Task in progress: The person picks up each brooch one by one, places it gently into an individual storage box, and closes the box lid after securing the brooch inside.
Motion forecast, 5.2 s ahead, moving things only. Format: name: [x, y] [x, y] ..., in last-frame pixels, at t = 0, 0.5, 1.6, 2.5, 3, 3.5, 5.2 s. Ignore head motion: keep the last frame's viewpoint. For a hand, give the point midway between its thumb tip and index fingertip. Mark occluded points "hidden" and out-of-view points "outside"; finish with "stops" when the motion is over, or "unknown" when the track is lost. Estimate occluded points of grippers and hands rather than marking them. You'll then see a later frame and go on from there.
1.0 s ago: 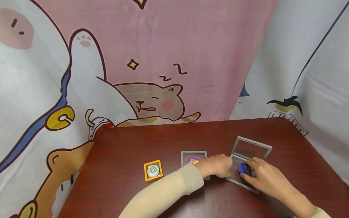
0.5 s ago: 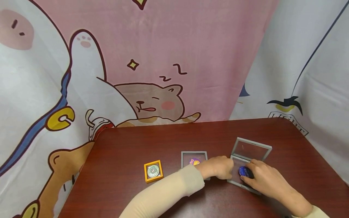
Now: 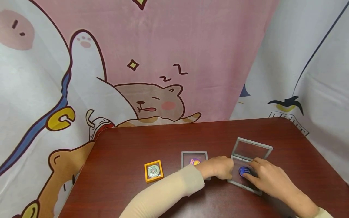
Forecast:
gray storage box with clear hinged lid: [248, 165] [249, 166] [247, 169] [246, 172] stops
right hand: [250, 172] [269, 151] [274, 158] [267, 182] [266, 190] [263, 193] [264, 196]

